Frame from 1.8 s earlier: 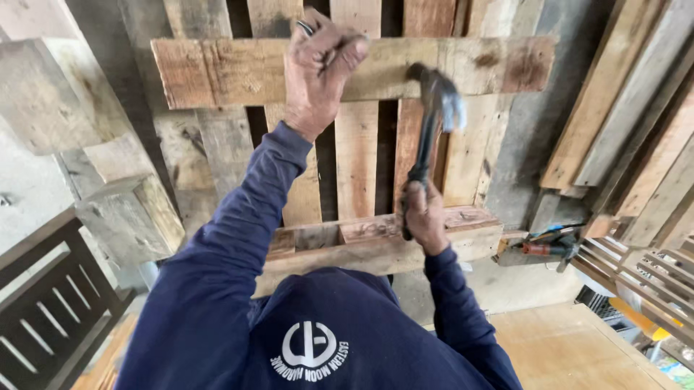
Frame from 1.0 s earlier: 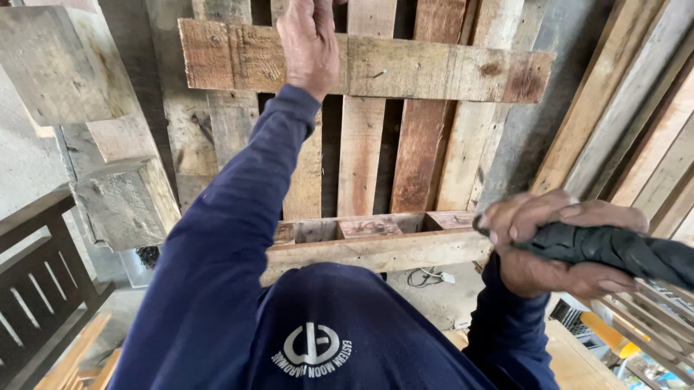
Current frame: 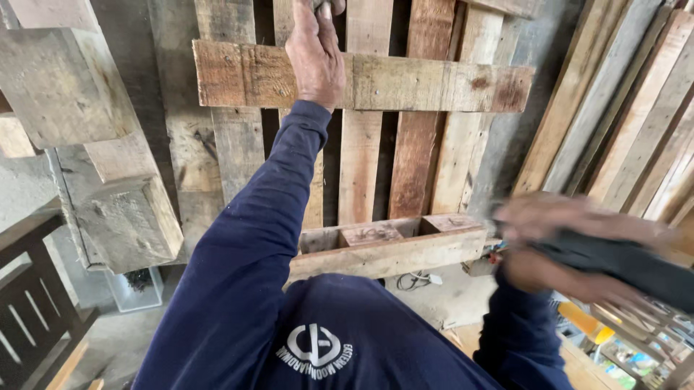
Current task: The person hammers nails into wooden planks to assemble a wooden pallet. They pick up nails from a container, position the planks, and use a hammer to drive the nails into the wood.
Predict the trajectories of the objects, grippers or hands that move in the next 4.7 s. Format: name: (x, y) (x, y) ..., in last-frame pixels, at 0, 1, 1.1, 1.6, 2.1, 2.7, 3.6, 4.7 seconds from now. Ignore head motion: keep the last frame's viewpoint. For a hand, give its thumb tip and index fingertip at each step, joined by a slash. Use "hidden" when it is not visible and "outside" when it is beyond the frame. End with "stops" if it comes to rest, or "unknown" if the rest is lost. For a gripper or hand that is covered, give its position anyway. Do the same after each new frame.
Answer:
claw hammer with black grip: (629, 265) (412, 185) (422, 200) (398, 230) (406, 233) (412, 218) (469, 158) (455, 148)
partly built wooden pallet: (367, 85) (369, 100) (359, 123) (397, 148) (400, 157) (366, 129) (387, 145) (393, 128)
reddish plank with grey stains: (504, 7) hidden hidden hidden hidden (481, 131) (513, 114) (563, 144)
small bunch of nails: (320, 5) hidden hidden hidden hidden hidden (391, 349) hidden
left hand: (323, 8)/outside (385, 221)/(388, 220) (408, 249)/(410, 252) (406, 256)/(412, 259) (401, 259)/(399, 246) (381, 300)/(378, 290) (400, 326)/(387, 333) (365, 150)/(360, 136)
right hand: (513, 235)/(496, 212) (437, 220)/(445, 207) (444, 232)/(452, 219) (430, 255)/(429, 236) (432, 263)/(436, 243) (433, 247)/(445, 225) (429, 150)/(438, 125) (469, 184)/(483, 154)

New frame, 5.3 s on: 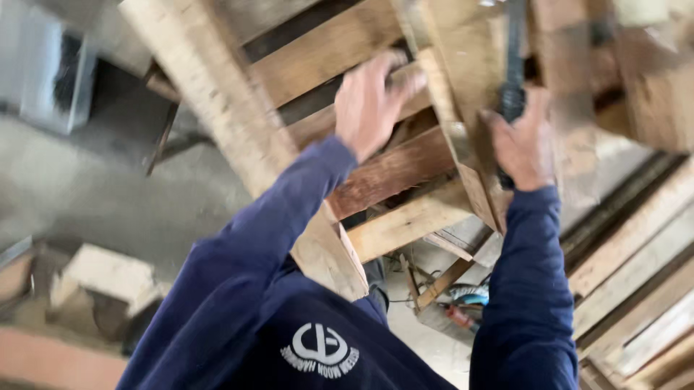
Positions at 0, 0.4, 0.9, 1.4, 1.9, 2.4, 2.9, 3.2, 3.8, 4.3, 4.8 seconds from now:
claw hammer with black grip: (513, 65) (340, 162) (305, 175) (293, 112) outside (511, 41) outside outside (431, 88) (410, 89) (424, 57)
partly built wooden pallet: (455, 54) (446, 63) (421, 42) outside outside outside outside outside outside outside outside
reddish plank with grey stains: (564, 76) (518, 89) (481, 44) outside outside (547, 5) outside outside (506, 94) (499, 76) (483, 69)
small bunch of nails: hidden hidden (253, 245) (213, 177) (305, 83) outside hidden hidden hidden (332, 46) outside
left hand: (417, 79)/(396, 67) (262, 206)/(254, 210) (270, 233)/(248, 199) (223, 163)/(217, 132) outside outside outside outside (398, 72)/(370, 81) (357, 41)/(329, 49) outside
right hand: (483, 109)/(516, 95) (332, 207)/(340, 193) (298, 217)/(311, 205) (276, 161)/(291, 147) outside (437, 83)/(454, 93) outside (451, 16)/(467, 12) (382, 110)/(399, 106) (358, 103)/(371, 103) (367, 84)/(384, 84)

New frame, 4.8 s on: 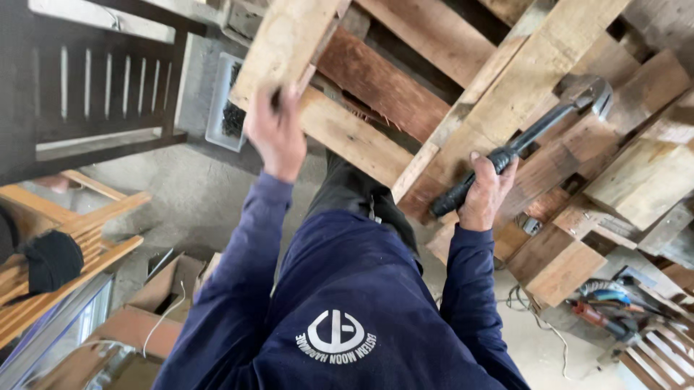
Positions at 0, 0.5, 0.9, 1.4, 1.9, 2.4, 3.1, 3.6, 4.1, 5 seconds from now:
claw hammer with black grip: (529, 135) (529, 122) (520, 120) (561, 30) (493, 168) (568, 183) (526, 186) (451, 235) (403, 265) (401, 214)
partly built wooden pallet: (520, 81) (541, 48) (538, 59) outside (479, 49) (474, 46) (385, 126) (385, 173) (409, 209) (449, 98)
reddish plank with grey stains: (586, 146) (611, 73) (613, 72) (606, 61) (497, 143) (466, 145) (441, 175) (403, 218) (367, 234) (362, 154)
left hand: (294, 89)/(287, 87) outside outside outside (525, 23)/outside (515, 9)/outside (458, 270)/(440, 229) (387, 273)/(372, 263) (279, 270)/(275, 271) (232, 164)/(249, 174)
right hand: (479, 157)/(492, 154) (476, 139)/(486, 148) (478, 129)/(486, 138) (482, 55)/(487, 51) (455, 169)/(478, 172) (528, 205)/(557, 203) (515, 203)/(534, 192) (447, 266)/(458, 263) (401, 299)/(414, 296) (393, 249)/(406, 247)

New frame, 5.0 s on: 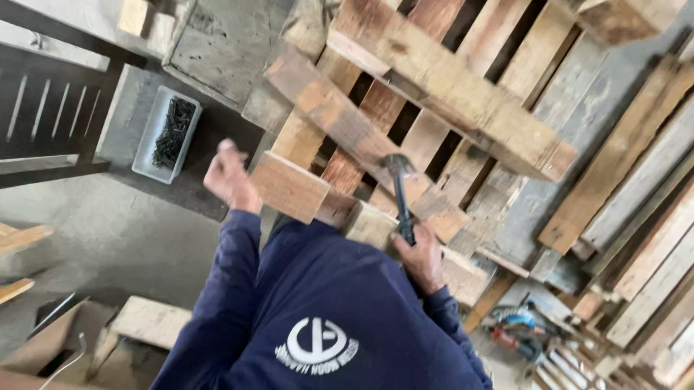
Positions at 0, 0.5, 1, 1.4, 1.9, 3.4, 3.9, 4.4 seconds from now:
claw hammer with black grip: (401, 200) (410, 200) (510, 106) (482, 58) (498, 33) (480, 165) (498, 177) (513, 215)
partly built wooden pallet: (445, 92) (465, 75) (465, 79) (472, 66) (492, 35) (423, 164) stops
reddish plank with grey stains: (363, 141) (375, 132) (379, 133) (389, 123) (409, 95) hidden (391, 123) (381, 161)
left hand: (224, 141)/(241, 156) (441, 50)/(435, 46) (456, 35)/(437, 40) (449, 51)/(413, 50) (456, 33)/(422, 31) unknown
right hand: (395, 235)/(406, 234) (402, 225)/(417, 230) (492, 127)/(510, 133) (476, 90)/(500, 88) (498, 67)/(521, 64) (484, 187)/(499, 186) (475, 195)/(495, 183) (455, 248)/(466, 238)

